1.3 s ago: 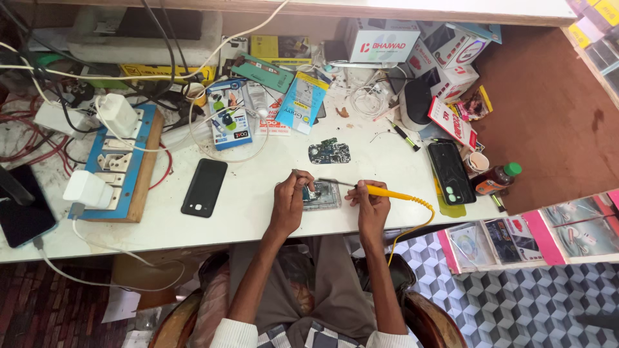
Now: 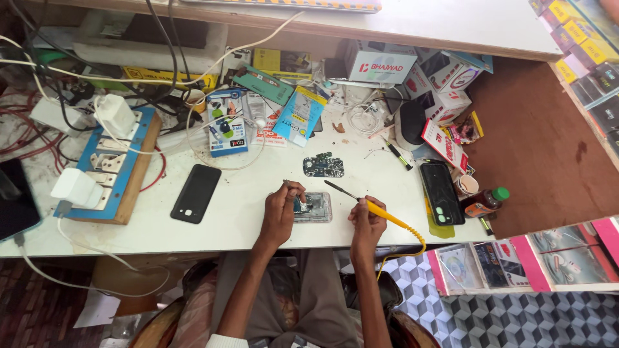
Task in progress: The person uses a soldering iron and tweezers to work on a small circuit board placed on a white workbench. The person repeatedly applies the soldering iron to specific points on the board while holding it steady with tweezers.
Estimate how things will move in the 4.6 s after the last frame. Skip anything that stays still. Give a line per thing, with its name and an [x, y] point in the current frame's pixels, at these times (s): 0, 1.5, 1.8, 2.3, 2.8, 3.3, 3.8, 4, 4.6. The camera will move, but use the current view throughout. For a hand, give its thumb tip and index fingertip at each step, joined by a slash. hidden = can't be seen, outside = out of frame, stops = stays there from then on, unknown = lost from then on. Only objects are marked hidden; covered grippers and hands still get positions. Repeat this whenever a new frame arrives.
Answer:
right hand: [363, 201]/[365, 198] [357, 201]/[354, 206] stops

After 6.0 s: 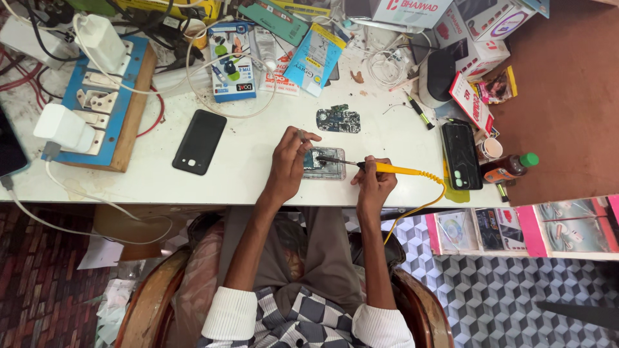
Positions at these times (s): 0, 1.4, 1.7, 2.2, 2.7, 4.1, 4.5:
metal tweezers: [306, 142] [297, 138] [298, 138] [299, 139] [301, 139] [292, 134] [291, 129]
left hand: [308, 139]/[316, 139] [302, 136]/[312, 134] [303, 134]/[313, 134] [303, 137]/[313, 135] [309, 142]/[301, 115] [305, 141]/[305, 124] [302, 140]/[302, 124]

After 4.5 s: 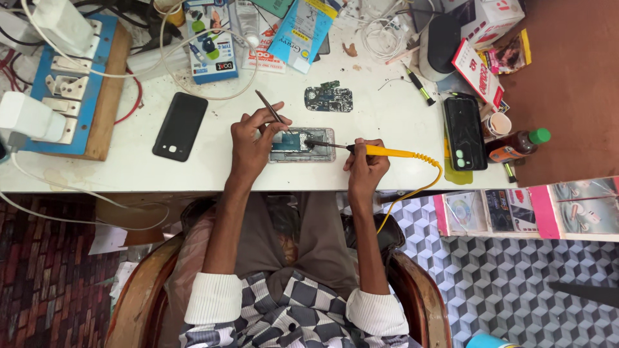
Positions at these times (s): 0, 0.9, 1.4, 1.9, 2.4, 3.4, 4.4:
metal tweezers: [272, 111] [286, 107] stops

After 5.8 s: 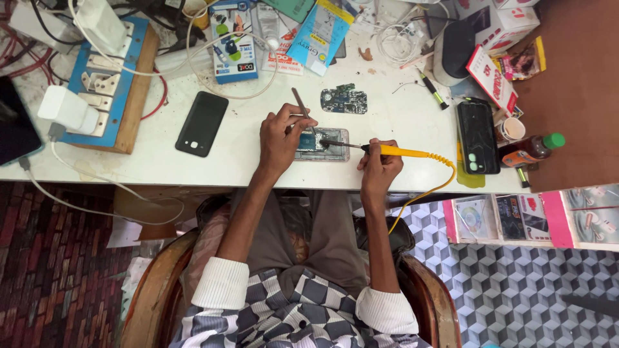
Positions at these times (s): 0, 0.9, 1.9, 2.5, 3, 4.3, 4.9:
metal tweezers: [303, 108] [311, 117] [313, 115] [317, 121] [315, 116] [300, 105] [263, 114]
left hand: [309, 119]/[304, 117] [316, 126]/[308, 125] [319, 124]/[318, 124] [321, 131]/[320, 128] [317, 126]/[320, 124] [315, 132]/[315, 99] [284, 117]/[286, 112]

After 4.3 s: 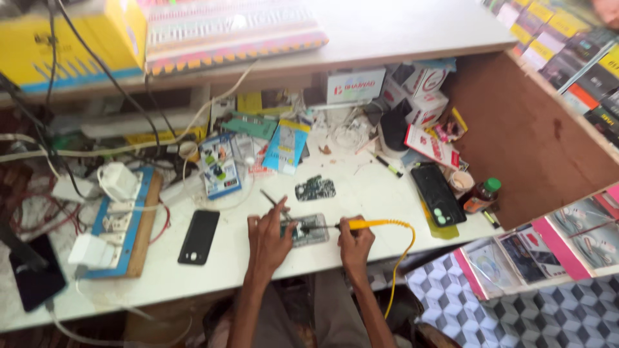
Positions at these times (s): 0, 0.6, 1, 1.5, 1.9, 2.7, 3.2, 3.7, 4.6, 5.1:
metal tweezers: [277, 205] [245, 220] [266, 227] [271, 218] [273, 220] [286, 219] [292, 218] stops
left hand: [294, 224]/[287, 198] [263, 218]/[264, 214] [277, 233]/[267, 227] [280, 219]/[261, 213] [282, 221]/[280, 205] [287, 217]/[286, 198] [291, 215]/[292, 193] [293, 215]/[298, 198] [295, 216]/[301, 198] [295, 218]/[303, 200]

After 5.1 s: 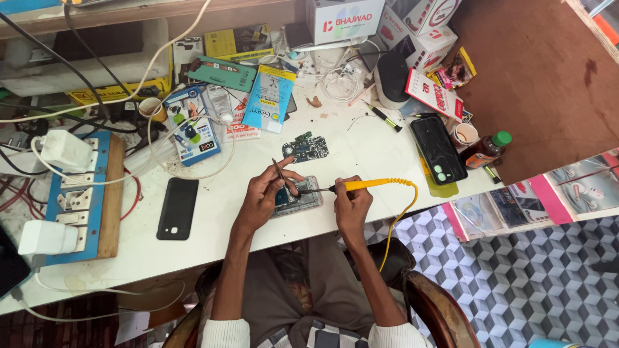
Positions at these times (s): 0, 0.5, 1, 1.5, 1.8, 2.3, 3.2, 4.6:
metal tweezers: [282, 176] [284, 177] [286, 179] [253, 177] [266, 175] [266, 174] [266, 169] [273, 175]
left hand: [284, 178]/[292, 158] [286, 177]/[295, 159] [287, 181]/[298, 164] [254, 177]/[254, 160] [267, 174]/[268, 155] [266, 174]/[267, 155] [271, 174]/[246, 142] [278, 179]/[284, 170]

